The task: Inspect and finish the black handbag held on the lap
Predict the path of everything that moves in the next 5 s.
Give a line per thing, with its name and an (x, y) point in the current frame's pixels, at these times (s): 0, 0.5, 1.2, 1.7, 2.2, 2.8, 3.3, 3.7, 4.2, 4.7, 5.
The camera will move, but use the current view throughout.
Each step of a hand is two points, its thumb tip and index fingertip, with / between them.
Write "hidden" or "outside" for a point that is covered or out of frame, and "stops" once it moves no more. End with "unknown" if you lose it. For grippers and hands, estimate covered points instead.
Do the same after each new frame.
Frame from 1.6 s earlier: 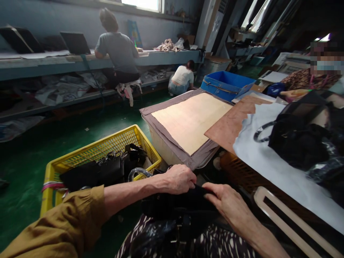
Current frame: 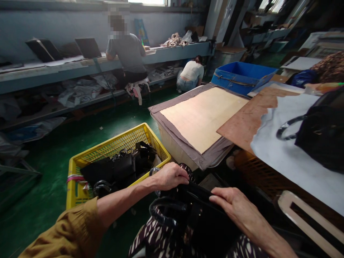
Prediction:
black handbag with plastic-wrapped handles: (198, 216) (194, 214) (191, 213) (190, 215) (188, 214) (185, 216) (183, 215) (183, 214) (188, 214) (190, 211) (189, 207)
left hand: (188, 182)/(189, 185) (181, 187)/(186, 176) (178, 178)/(179, 178) (178, 180)/(182, 175) (178, 179)/(181, 181) (178, 184)/(180, 185) (174, 185)/(179, 183) (175, 179)/(174, 184) (180, 185)/(176, 187) (187, 187)/(188, 184) (188, 188)/(184, 189)
right hand: (212, 195)/(219, 210) (194, 185)/(196, 197) (195, 185)/(199, 198) (194, 186)/(197, 198) (187, 182)/(186, 190) (180, 182)/(187, 193) (179, 181)/(186, 193) (179, 180)/(181, 191) (184, 181)/(188, 194) (199, 185)/(206, 199) (207, 186)/(210, 196)

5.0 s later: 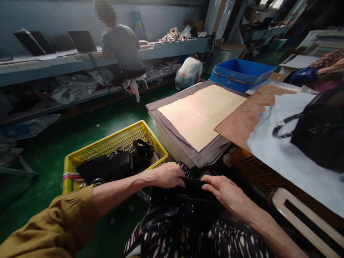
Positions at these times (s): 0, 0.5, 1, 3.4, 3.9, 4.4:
black handbag with plastic-wrapped handles: (185, 206) (183, 207) (183, 198) (182, 162) (181, 162) (183, 185)
left hand: (185, 187)/(180, 188) (192, 188)/(190, 183) (195, 162)/(190, 164) (167, 145)/(168, 145) (158, 151)/(157, 147) (170, 185)/(171, 188)
right hand: (204, 185)/(206, 194) (208, 183)/(216, 196) (200, 155)/(198, 162) (210, 201)/(209, 186) (200, 184)/(199, 167) (214, 213)/(205, 221)

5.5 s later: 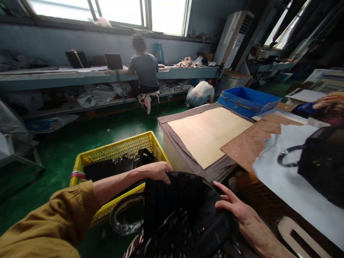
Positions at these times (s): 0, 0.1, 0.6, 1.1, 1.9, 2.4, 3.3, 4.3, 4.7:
black handbag with plastic-wrapped handles: (185, 211) (182, 213) (180, 214) (187, 215) (194, 220) (194, 223) stops
left hand: (167, 181)/(167, 179) (165, 186)/(164, 185) (171, 186)/(173, 183) (165, 180)/(171, 174) (194, 187)/(191, 188) (196, 189)/(194, 190) (200, 188)/(195, 189) (200, 187)/(197, 188) (201, 188)/(198, 191)
right hand: (227, 213)/(216, 209) (220, 214)/(209, 207) (207, 227)/(214, 206) (226, 227)/(225, 234) (225, 219)/(229, 230) (224, 212)/(221, 205) (225, 210)/(223, 210) (217, 202)/(220, 215) (212, 195)/(212, 199)

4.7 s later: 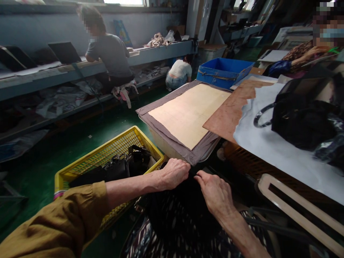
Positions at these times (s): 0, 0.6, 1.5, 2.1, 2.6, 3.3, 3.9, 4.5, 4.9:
black handbag with plastic-wrapped handles: (182, 211) (175, 200) (174, 199) (175, 199) (176, 203) (177, 201) (176, 203) (177, 206) (174, 204)
left hand: (186, 173)/(184, 176) (162, 174)/(171, 168) (171, 170)/(172, 171) (175, 171)/(174, 172) (175, 176)/(178, 171) (169, 179)/(175, 168) (163, 171)/(167, 171) (169, 176)/(170, 177) (169, 170)/(167, 173)
right hand: (198, 176)/(198, 180) (190, 169)/(195, 175) (189, 167)/(182, 160) (185, 167)/(187, 167) (180, 169)/(181, 170) (181, 170)/(184, 175) (177, 169)/(180, 173) (178, 169)/(181, 173) (176, 167)/(179, 172)

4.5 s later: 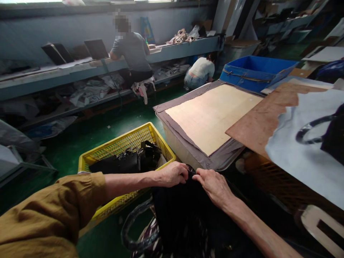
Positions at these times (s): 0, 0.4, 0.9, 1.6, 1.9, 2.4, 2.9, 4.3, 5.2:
black handbag with plastic-wrapped handles: (191, 215) (188, 213) (188, 214) (190, 213) (189, 212) (192, 211) (190, 210) (195, 202) (197, 206)
left hand: (184, 180)/(185, 182) (184, 174)/(182, 177) (184, 174)/(183, 177) (182, 186)/(184, 170) (186, 182)/(185, 180) (184, 176)/(183, 179) (185, 183)/(186, 178) (189, 169)/(191, 166) (195, 173)/(198, 172)
right hand: (195, 175)/(198, 180) (192, 173)/(195, 178) (193, 173)/(197, 179) (193, 175)/(196, 178) (193, 175)/(196, 178) (196, 174)/(198, 175) (193, 173)/(193, 176) (209, 185)/(211, 191) (208, 183)/(210, 188)

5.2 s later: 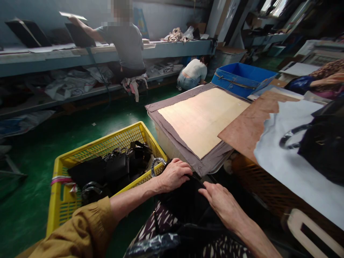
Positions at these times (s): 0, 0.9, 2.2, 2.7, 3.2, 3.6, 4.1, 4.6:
left hand: (190, 180)/(192, 178) (190, 177)/(188, 176) (175, 177)/(179, 167) (180, 176)/(182, 174) (184, 179)/(183, 180) (182, 177)/(182, 178) (185, 177)/(183, 178) (176, 177)/(180, 167)
right hand: (202, 190)/(204, 195) (202, 187)/(204, 194) (195, 183)/(198, 192) (196, 183)/(200, 193) (196, 183)/(199, 193) (195, 181)/(200, 193) (192, 181)/(193, 186) (191, 180)/(190, 187)

